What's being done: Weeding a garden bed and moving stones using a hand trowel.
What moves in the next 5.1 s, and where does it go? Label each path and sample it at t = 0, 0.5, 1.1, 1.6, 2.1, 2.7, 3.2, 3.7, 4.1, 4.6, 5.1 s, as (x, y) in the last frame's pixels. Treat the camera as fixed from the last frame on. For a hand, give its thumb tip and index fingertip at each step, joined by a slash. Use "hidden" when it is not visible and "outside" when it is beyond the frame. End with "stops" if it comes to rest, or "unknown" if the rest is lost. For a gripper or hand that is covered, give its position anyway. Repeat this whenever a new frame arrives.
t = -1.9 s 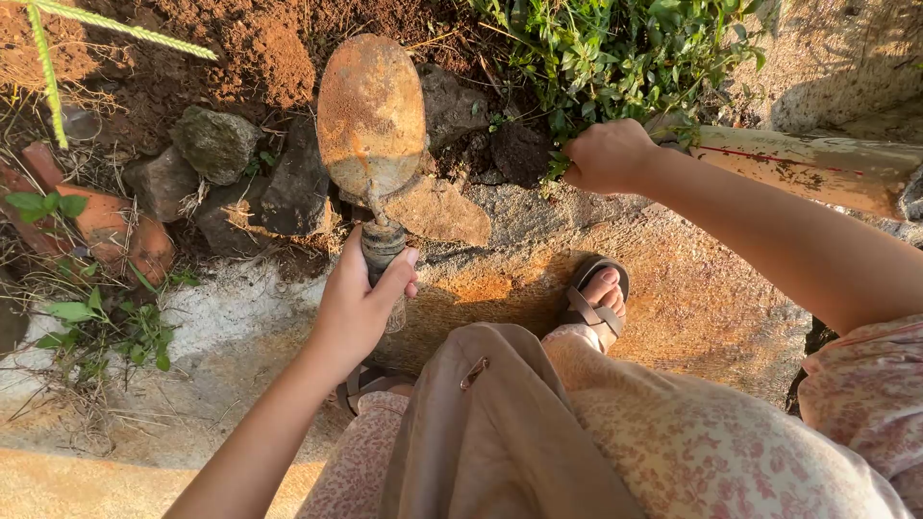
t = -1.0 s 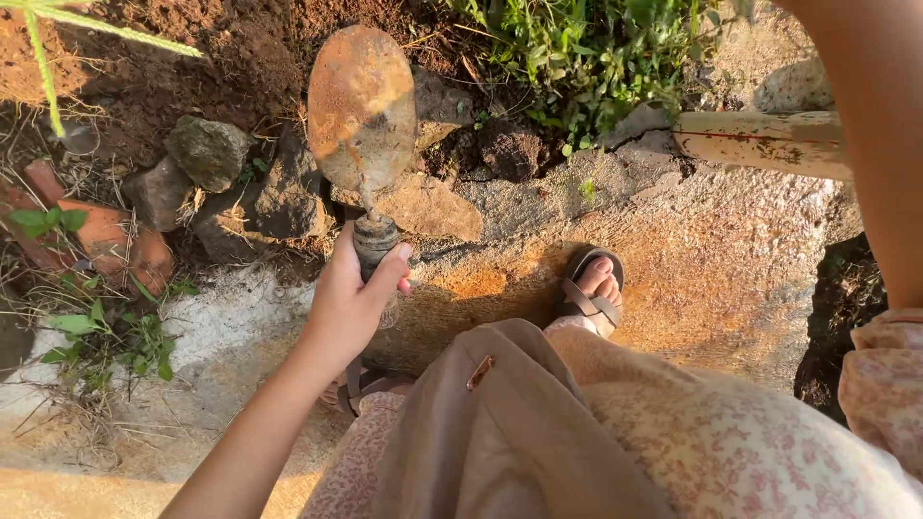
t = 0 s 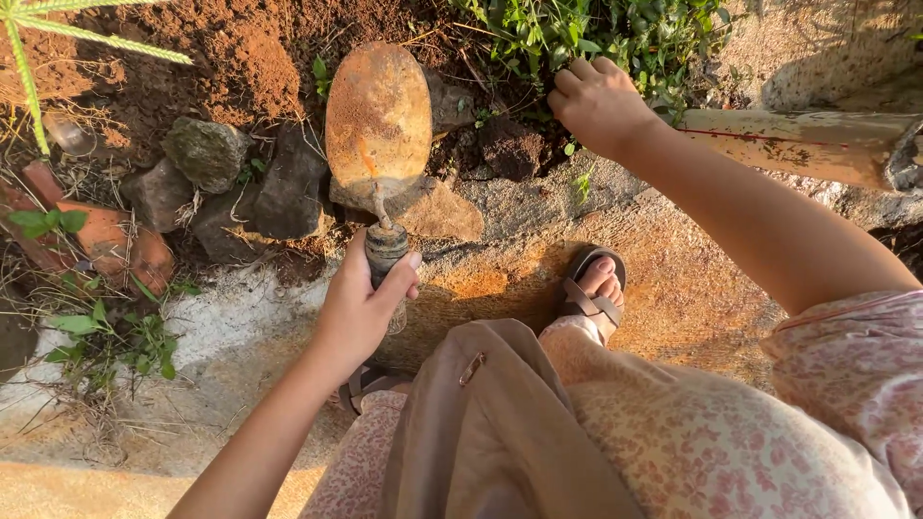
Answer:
right hand: (570, 109)/(564, 102) (538, 121)/(571, 96) (539, 116)/(557, 117) (539, 96)/(569, 124) (609, 7)/(628, 33) (593, 130)/(608, 105) (599, 121)/(606, 116) (638, 69)/(640, 69) (619, 101)/(649, 83) (642, 95)/(643, 73) (620, 119)/(628, 102)

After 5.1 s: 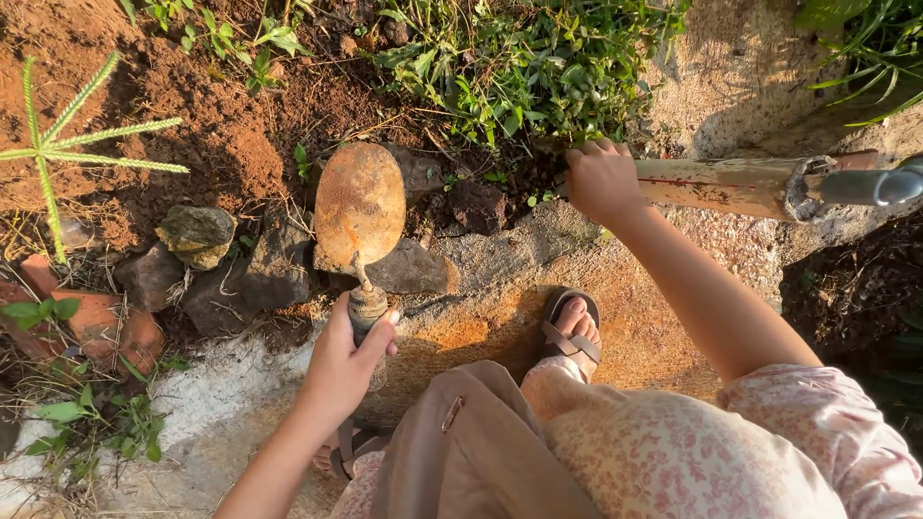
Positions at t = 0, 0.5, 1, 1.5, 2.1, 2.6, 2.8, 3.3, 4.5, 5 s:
rusty hand trowel: (359, 235) (356, 234) (356, 234) (354, 235) (356, 239) (357, 236) (359, 236) (356, 238) (344, 236) (335, 246)
right hand: (569, 171)/(574, 156) (582, 153)/(567, 136) (589, 144)/(583, 133) (590, 150)/(580, 139) (579, 144)/(576, 132) (573, 143)/(570, 132) (560, 147)/(570, 140) (578, 121)/(589, 131) (563, 101)/(567, 48) (481, 110)/(471, 97)

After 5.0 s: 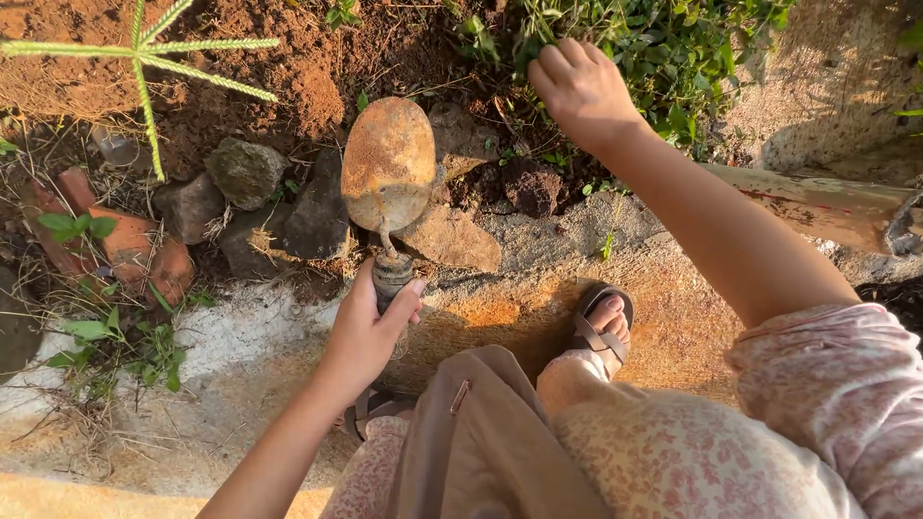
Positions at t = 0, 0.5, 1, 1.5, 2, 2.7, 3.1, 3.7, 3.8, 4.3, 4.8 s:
rusty hand trowel: (388, 203) (402, 196) (422, 114) (600, 72) (617, 113) (542, 86) (540, 95) outside (632, 11) (520, 113) (417, 107)
left hand: (420, 286)/(411, 276) (432, 278)/(430, 272) (479, 199)/(455, 180) (517, 203)/(496, 172) (500, 238)/(497, 219) (498, 242)/(495, 227) (500, 240)/(494, 228) (502, 243)/(493, 232) (502, 242)/(492, 231) (525, 229)/(505, 206) (454, 193)/(421, 184)
right hand: (554, 83)/(546, 68) (595, 108)/(612, 84) (494, 238)/(474, 204) (587, 185)/(594, 175) (559, 157)/(560, 171) (559, 167)/(584, 135) (551, 170)/(580, 138) (641, 61)/(681, 48) (603, 107)/(640, 85) (541, 213)/(552, 186) (554, 80)/(527, 54)

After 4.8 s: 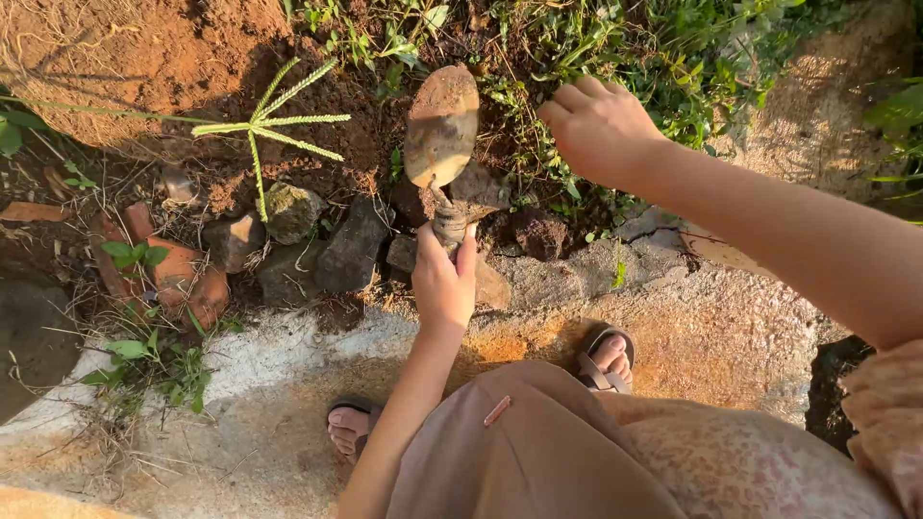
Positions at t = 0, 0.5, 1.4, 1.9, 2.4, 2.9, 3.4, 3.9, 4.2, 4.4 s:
rusty hand trowel: (441, 159) (470, 156) (433, 148) (435, 148) (434, 147) (436, 146) (431, 147) (434, 145) (431, 149) (425, 144)
left hand: (471, 234)/(440, 225) (482, 233)/(445, 216) (466, 227)/(429, 212) stops
right hand: (562, 141)/(540, 119) (537, 121)/(519, 109) (523, 130)/(539, 122) (532, 143)/(551, 135) (595, 209)/(604, 181) (567, 81)/(574, 74) (551, 88)/(566, 72) (562, 83)/(579, 78) (599, 185)/(610, 178) (589, 196)/(623, 180)

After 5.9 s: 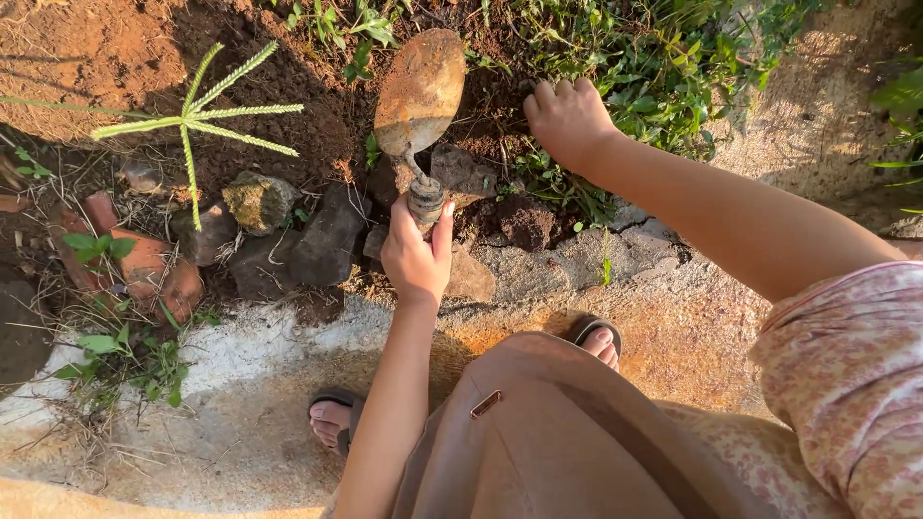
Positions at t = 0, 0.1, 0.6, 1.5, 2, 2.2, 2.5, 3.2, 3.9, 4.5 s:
right hand: (550, 125)/(550, 107) (555, 128)/(553, 110) (587, 214)/(591, 201) (564, 88)/(573, 78) (555, 94)/(575, 70) (546, 83)/(564, 80) (534, 91)/(556, 98) (529, 118)/(548, 118) (535, 127)/(556, 119) (545, 115)/(571, 110)

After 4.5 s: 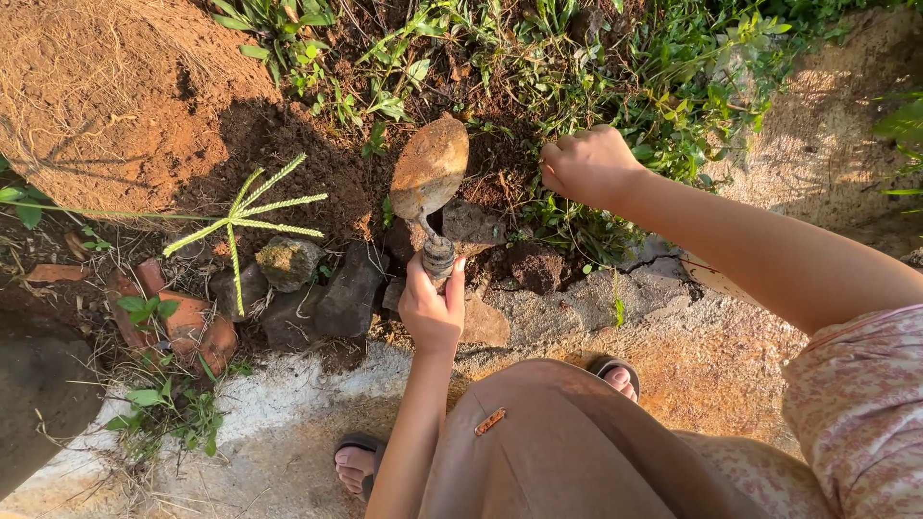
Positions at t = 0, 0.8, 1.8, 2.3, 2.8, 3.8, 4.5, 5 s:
rusty hand trowel: (428, 192) (454, 194) (445, 188) (437, 186) (437, 182) (432, 182) (478, 183) (482, 199)
left hand: (460, 262)/(426, 249) (473, 266)/(435, 249) (471, 264)/(429, 248) (466, 261)/(423, 248) (466, 262)/(423, 246) (460, 260)/(420, 245) (478, 258)/(441, 240) (484, 262)/(450, 246)
right hand: (545, 168)/(569, 163) (513, 200)/(504, 190) (383, 147)/(366, 115) (393, 121)/(400, 116) (417, 154)/(412, 121) (444, 188)/(425, 168) (553, 95)/(565, 89) (390, 126)/(339, 46)

